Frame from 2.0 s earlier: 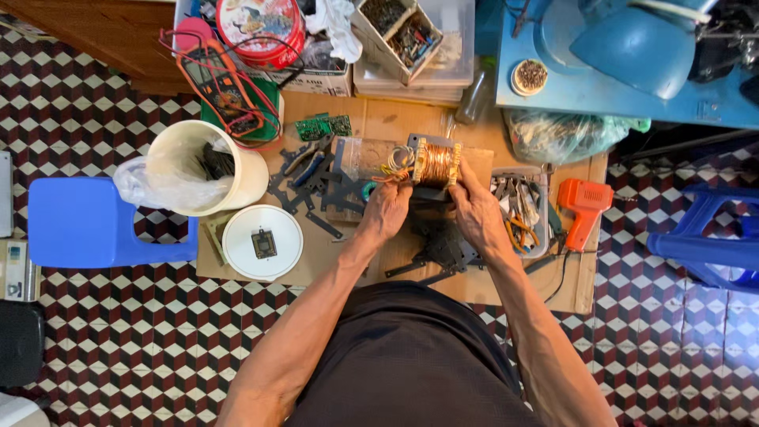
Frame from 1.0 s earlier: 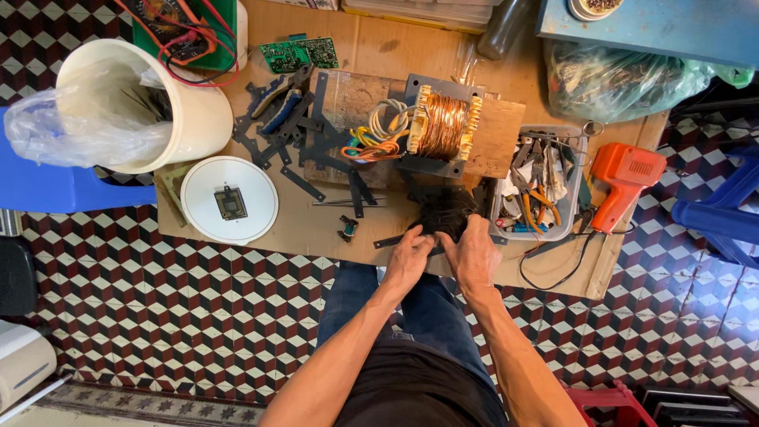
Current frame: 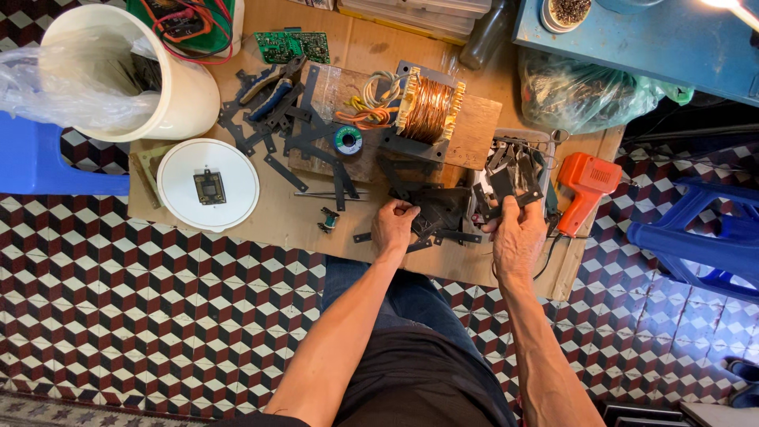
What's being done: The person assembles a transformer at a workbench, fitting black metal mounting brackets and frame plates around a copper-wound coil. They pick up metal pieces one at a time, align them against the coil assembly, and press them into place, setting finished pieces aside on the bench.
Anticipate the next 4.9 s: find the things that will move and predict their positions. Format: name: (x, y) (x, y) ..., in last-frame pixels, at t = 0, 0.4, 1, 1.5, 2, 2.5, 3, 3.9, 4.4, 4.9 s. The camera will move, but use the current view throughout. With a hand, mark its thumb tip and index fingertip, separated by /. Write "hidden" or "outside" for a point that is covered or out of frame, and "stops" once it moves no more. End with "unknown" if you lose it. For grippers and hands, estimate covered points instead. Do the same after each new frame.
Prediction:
black E-shaped metal plate: (506, 186) (506, 202) (487, 199) (497, 199) (472, 217) (488, 123) (474, 114) (459, 109) (458, 105) hidden
black E-shaped metal plate: hidden hidden (421, 202) (401, 191) (323, 197) (314, 95) (363, 84) (382, 88) (385, 88) (367, 69)
left hand: (418, 208)/(410, 208) (423, 205)/(408, 201) (417, 192)/(407, 196) (380, 199)/(368, 172) (305, 202)/(318, 205) (305, 105)/(318, 109) (345, 93)/(362, 99) (366, 100)/(379, 104) (368, 103)/(378, 98) (346, 67)/(358, 87)
right hand: (510, 196)/(504, 196) (512, 210)/(504, 214) (493, 207)/(487, 208) (503, 209)/(496, 208) (497, 217)/(484, 223) (503, 134)/(497, 131) (501, 114)/(490, 114) (465, 119)/(461, 111) (459, 115)/(457, 101) (450, 129)/(459, 93)

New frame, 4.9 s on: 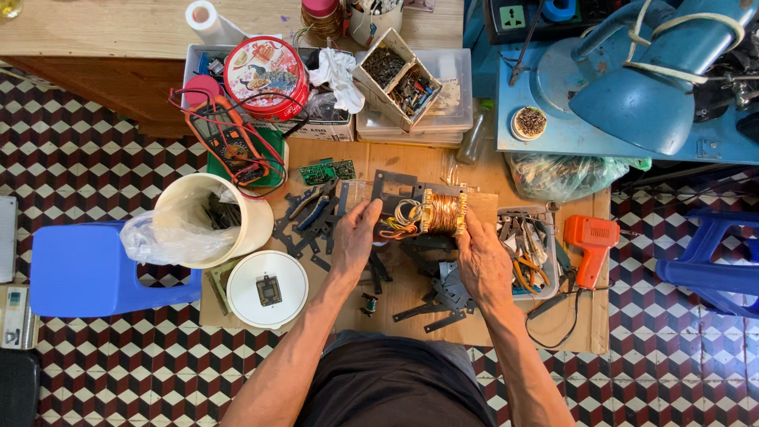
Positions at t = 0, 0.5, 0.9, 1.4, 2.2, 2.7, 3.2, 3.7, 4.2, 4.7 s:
copper-wound transformer: (442, 212) (443, 214) (433, 222) (418, 232) (415, 238) (435, 225) stops
small green and black component: (369, 305) (369, 305) (369, 305) (369, 305) (369, 305) (369, 305) (369, 305) (371, 311) (333, 297) (331, 300)
left hand: (378, 203)/(386, 211) (393, 215)/(400, 214) (383, 237)/(383, 237) (384, 258)/(389, 245) (386, 246)/(385, 226) (345, 264)/(344, 248) (360, 329)/(358, 321) (371, 321)/(352, 316) (340, 306)/(325, 290) (421, 287)/(411, 266)
right hand: (464, 234)/(466, 206) (462, 229)/(462, 203) (459, 236)/(458, 214) (452, 265)/(462, 237) (465, 311)/(470, 298) (443, 327)/(457, 301) (457, 313)/(472, 303) (461, 304)/(471, 289) (445, 286)/(458, 269) (460, 284)/(463, 277)

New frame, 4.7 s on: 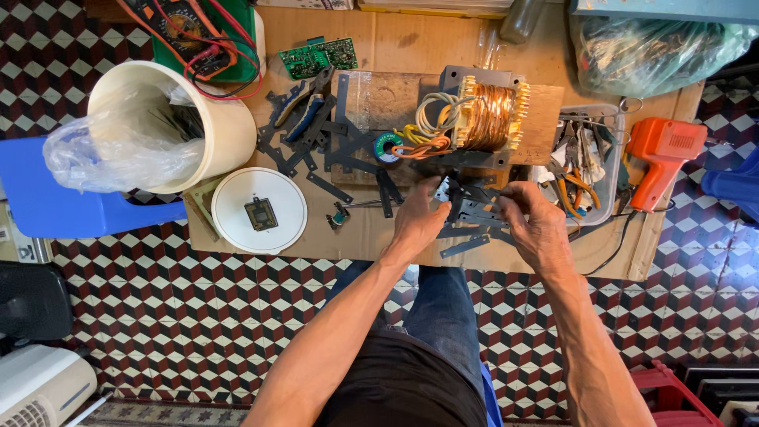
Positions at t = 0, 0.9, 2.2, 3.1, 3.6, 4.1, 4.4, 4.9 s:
copper-wound transformer: (489, 116) (489, 116) (489, 116) (489, 116) (489, 116) (489, 116) (496, 93) (494, 97)
black E-shaped metal plate: (480, 209) (499, 221) (577, 185) (544, 100) (539, 98) (535, 98) hidden hidden
black E-shaped metal plate: hidden (451, 207) (343, 181) (388, 107) (410, 94) (411, 92) (424, 83) hidden
left hand: (448, 203)/(435, 177) (454, 190)/(450, 189) (329, 189)/(332, 181) (371, 117)/(378, 111) (389, 103)/(390, 94) (385, 96)/(385, 87) (394, 96)/(396, 86) (424, 122)/(422, 106)
right hand: (504, 201)/(507, 192) (540, 216)/(525, 221) (594, 193)/(617, 158) (571, 91)/(576, 75) (564, 86)/(565, 76) (553, 89)/(553, 81) (529, 110)/(532, 85) (531, 114)/(534, 84)

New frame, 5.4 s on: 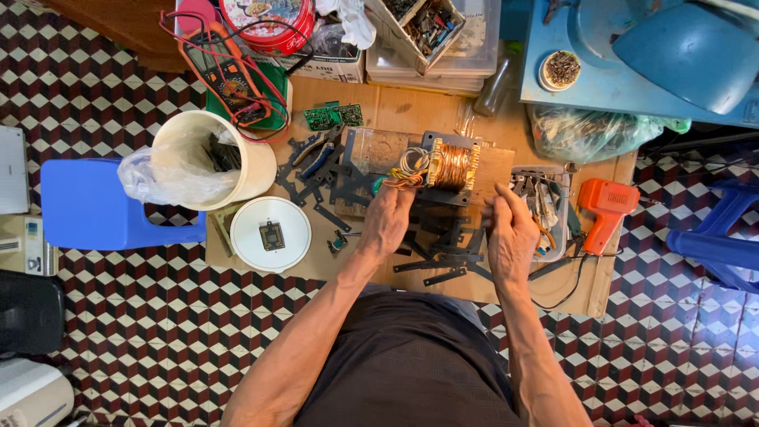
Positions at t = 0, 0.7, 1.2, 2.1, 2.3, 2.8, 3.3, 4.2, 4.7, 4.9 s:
black E-shaped metal plate: hidden hidden (404, 239) (363, 245) (364, 244) (364, 232) (378, 223) (539, 226) (523, 191) (524, 182)
narrow black metal strip: hidden hidden (470, 230) (486, 248) (486, 248) hidden hidden hidden hidden hidden
left hand: (409, 190)/(410, 188) (362, 263)/(361, 248) (398, 239)/(382, 232) (353, 248)/(350, 244) (351, 244)/(350, 237) (348, 229)/(351, 225) (356, 219)/(361, 211) (450, 214)/(404, 180) (466, 207)/(413, 179) (461, 203)/(414, 182)
right hand: (497, 205)/(493, 191) (433, 228)/(438, 219) (484, 246)/(488, 243) (443, 254)/(454, 236) (427, 230)/(433, 203) (437, 230)/(442, 220) (475, 205)/(482, 191) (560, 235)/(549, 231) (545, 193)/(530, 187) (544, 182)/(529, 177)

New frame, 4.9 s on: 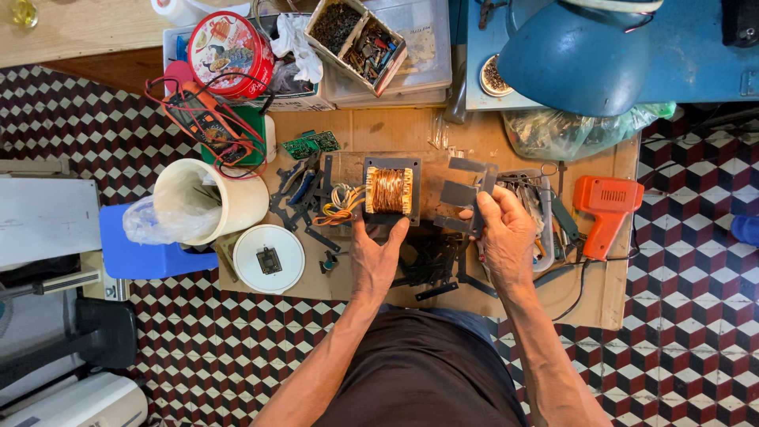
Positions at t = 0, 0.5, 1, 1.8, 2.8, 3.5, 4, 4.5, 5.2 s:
copper-wound transformer: (388, 191) (390, 183) (392, 177) (390, 170) (375, 186) stops
black E-shaped metal plate: (465, 196) (431, 180) (436, 176) hidden hidden hidden hidden hidden hidden
left hand: (405, 223)/(367, 204) (406, 220)/(367, 196) (382, 212)/(370, 195) (378, 212)/(374, 211) (213, 178)/(211, 159) (211, 195)/(211, 173) (210, 193)/(225, 185) (226, 194)/(235, 191) (208, 201)/(209, 205)
right hand: (484, 194)/(473, 189) (449, 176)/(439, 179) (450, 172)/(442, 175) (418, 181)/(423, 166) (434, 252)/(462, 232) (406, 293)/(420, 275) (402, 301)/(418, 285) (396, 320)/(413, 304) (382, 326)/(400, 312)

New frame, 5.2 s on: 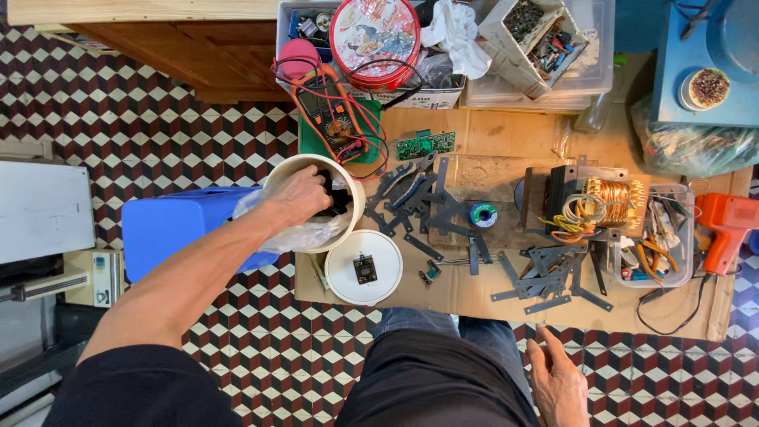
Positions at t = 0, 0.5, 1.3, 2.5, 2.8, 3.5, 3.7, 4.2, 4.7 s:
stack of black E-shaped metal plates: hidden (320, 186) (263, 172) (443, 207) (430, 194) (424, 207) (425, 200) (445, 200) (446, 198)
narrow dark metal strip: hidden hidden hidden hidden (452, 240) (474, 197) (473, 196) hidden hidden
left hand: (316, 202)/(314, 207) (304, 196)/(304, 196) (262, 186)/(257, 187) (432, 211)/(427, 207) (422, 201)/(418, 198) (416, 214)/(415, 212) (419, 205)/(418, 203) (435, 204)/(436, 201) (429, 194)/(432, 192)
right hand: (532, 346)/(543, 329) (517, 307)/(524, 287) (476, 284)/(482, 263) (454, 267)/(493, 231) (448, 254)/(457, 236) (482, 206)/(476, 205) (484, 209)/(491, 200) (457, 207)/(461, 212) (461, 207)/(468, 208)

